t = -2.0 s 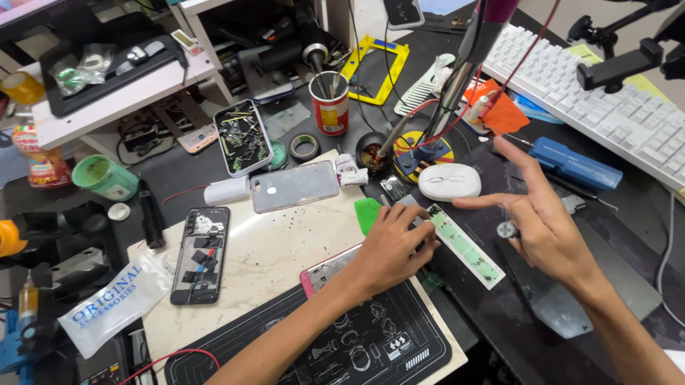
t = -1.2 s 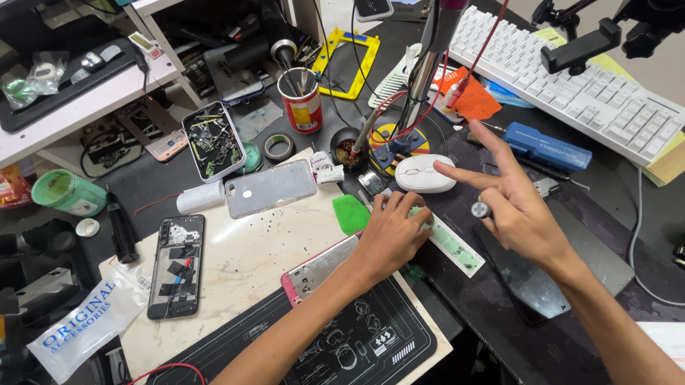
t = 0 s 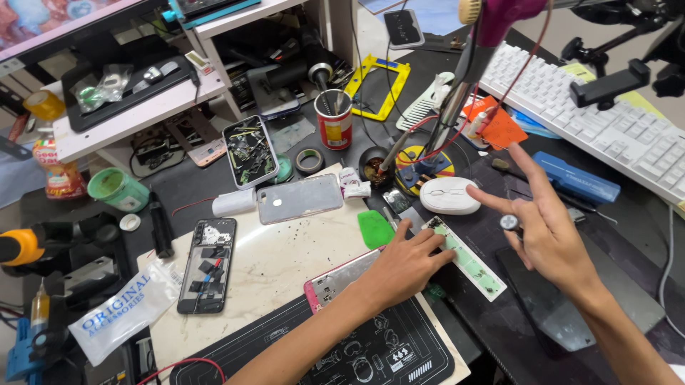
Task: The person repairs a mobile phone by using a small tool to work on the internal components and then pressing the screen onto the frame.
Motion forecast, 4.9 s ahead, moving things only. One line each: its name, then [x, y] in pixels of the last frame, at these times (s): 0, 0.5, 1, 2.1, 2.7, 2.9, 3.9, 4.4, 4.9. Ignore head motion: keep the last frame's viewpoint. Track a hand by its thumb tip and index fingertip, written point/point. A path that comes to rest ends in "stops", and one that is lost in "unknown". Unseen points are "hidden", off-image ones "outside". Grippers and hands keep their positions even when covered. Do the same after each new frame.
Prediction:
small black precision screwdriver with silver cap: [511, 225] [500, 226] [500, 231] [319, 260] [320, 259] [321, 260] [320, 257] [312, 266] [305, 274]
left hand: [430, 263]/[452, 252] [428, 263]/[452, 252] [416, 271]/[437, 253] [314, 325]/[299, 281] [315, 326]/[300, 280] [320, 333]/[304, 281] [322, 337]/[305, 279] stops
right hand: [520, 203]/[517, 148] [503, 205]/[492, 152] [502, 212]/[484, 158] [322, 272]/[325, 239] [323, 273]/[325, 241] [320, 272]/[328, 244] [321, 269]/[327, 241] [304, 279]/[316, 251] [307, 286]/[303, 269]

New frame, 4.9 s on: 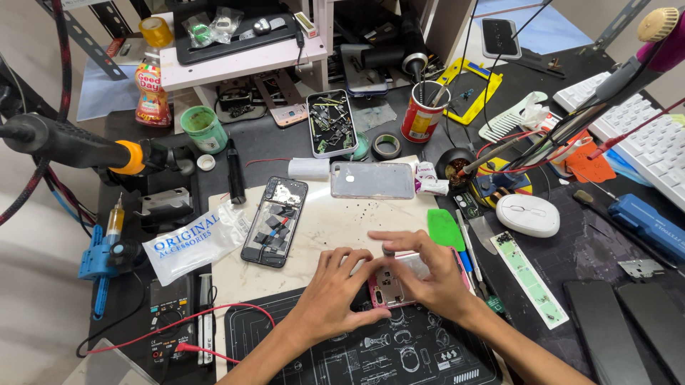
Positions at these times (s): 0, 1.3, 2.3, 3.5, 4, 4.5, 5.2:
small black precision screwdriver with silver cap: [389, 252] [401, 244] [396, 248] [404, 245] [397, 244] [398, 245] [405, 247]
left hand: [388, 319]/[382, 261] [337, 259]/[339, 233] [335, 271]/[353, 234] [347, 265]/[352, 249] [352, 267]/[353, 255] [372, 270]/[370, 264] [398, 269]/[391, 260]
right hand: [387, 265]/[389, 247] [393, 253]/[404, 238] [399, 252]/[399, 234] [396, 254]/[407, 237] [401, 255]/[402, 233] [405, 252]/[403, 234] [417, 249]/[415, 232]

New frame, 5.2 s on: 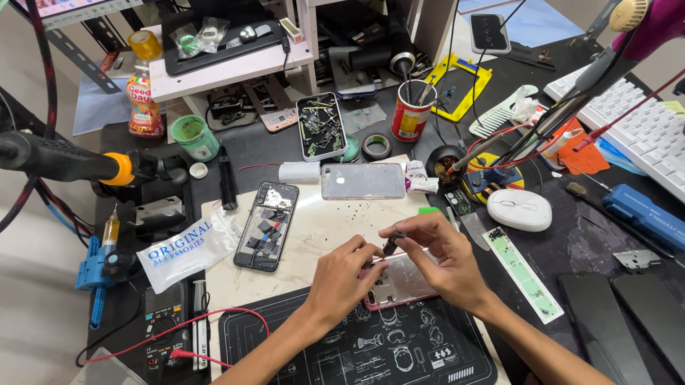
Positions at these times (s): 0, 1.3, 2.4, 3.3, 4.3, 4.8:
small black precision screwdriver with silver cap: [391, 245] [655, 216] [508, 245] [431, 268] [414, 288] [407, 284]
left hand: [386, 267]/[380, 259] [518, 265]/[532, 257] [384, 286]/[380, 250] [373, 311]/[372, 252] [371, 310]/[368, 254] [370, 310]/[362, 246]
right hand: [403, 246]/[400, 229] [669, 199]/[677, 178] [494, 247]/[487, 223] [431, 282]/[426, 260] [407, 303]/[403, 282] [395, 298]/[402, 280]

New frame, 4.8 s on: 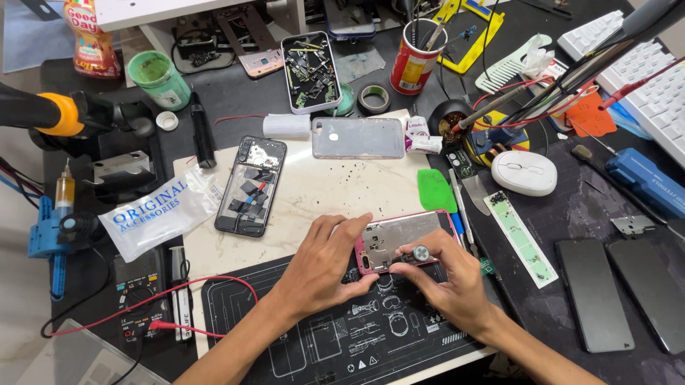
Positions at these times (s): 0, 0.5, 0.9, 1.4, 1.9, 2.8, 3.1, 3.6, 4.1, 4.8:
small black precision screwdriver with silver cap: [413, 256] [414, 254] [414, 254] [388, 220] [369, 214] [358, 211] [361, 213] [369, 214] [364, 217] [365, 221]
left hand: [371, 281]/[366, 215] [372, 282]/[364, 212] [371, 280]/[358, 206] [370, 281]/[357, 207] [371, 285]/[357, 210] [372, 283]/[352, 214] [370, 266]/[356, 216] [357, 248]/[355, 230] stops
right hand: [399, 269]/[408, 251] [401, 269]/[407, 249] [402, 269]/[408, 249] [381, 236]/[390, 220] [364, 228]/[380, 204] [365, 219]/[364, 205] [369, 221]/[364, 207] [361, 222]/[373, 206] [367, 223]/[366, 205] [366, 223]/[366, 206]

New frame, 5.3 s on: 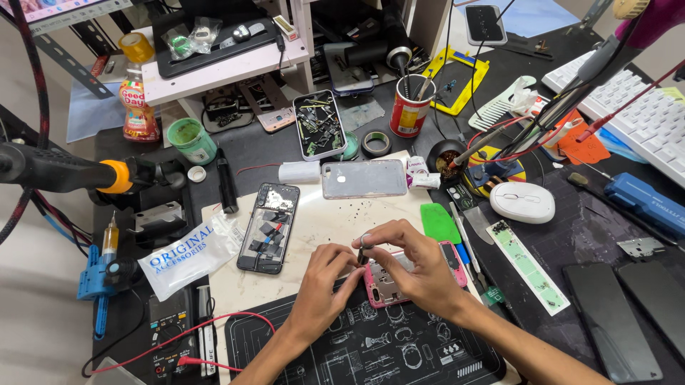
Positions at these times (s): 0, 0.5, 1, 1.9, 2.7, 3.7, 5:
small black precision screwdriver with silver cap: [362, 253] [475, 226] [616, 204] [616, 200] [512, 234] [403, 276] [406, 283]
left hand: [363, 275]/[356, 267] [374, 283]/[369, 274] [476, 275]/[479, 262] [504, 265]/[529, 257] [500, 269]/[493, 261] [385, 310]/[380, 240] [385, 308]/[383, 243]
right hand: [373, 256]/[369, 240] [483, 232]/[484, 215] [625, 204]/[641, 183] [622, 202]/[636, 181] [526, 230]/[532, 213] [402, 295]/[415, 264] [404, 301]/[418, 274]

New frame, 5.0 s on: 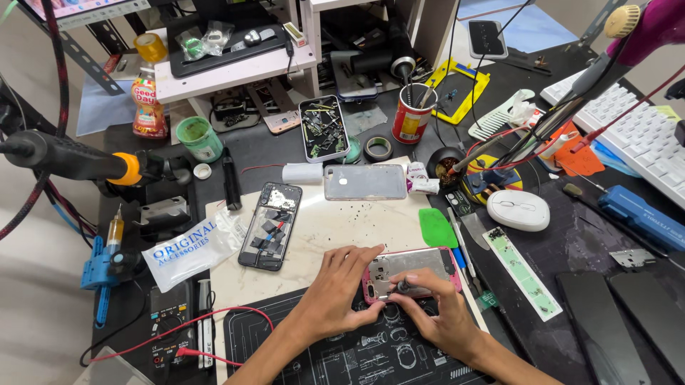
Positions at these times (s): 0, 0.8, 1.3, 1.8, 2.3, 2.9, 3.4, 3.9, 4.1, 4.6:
left hand: [379, 310]/[380, 245] [385, 304]/[375, 239] [385, 312]/[381, 248] [386, 309]/[382, 252] [387, 310]/[382, 256] [387, 308]/[382, 260] [386, 309]/[382, 261] [386, 308]/[381, 264] [387, 309]/[383, 268] [385, 307]/[381, 272]
right hand: [398, 304]/[413, 277] [399, 301]/[397, 285] stops

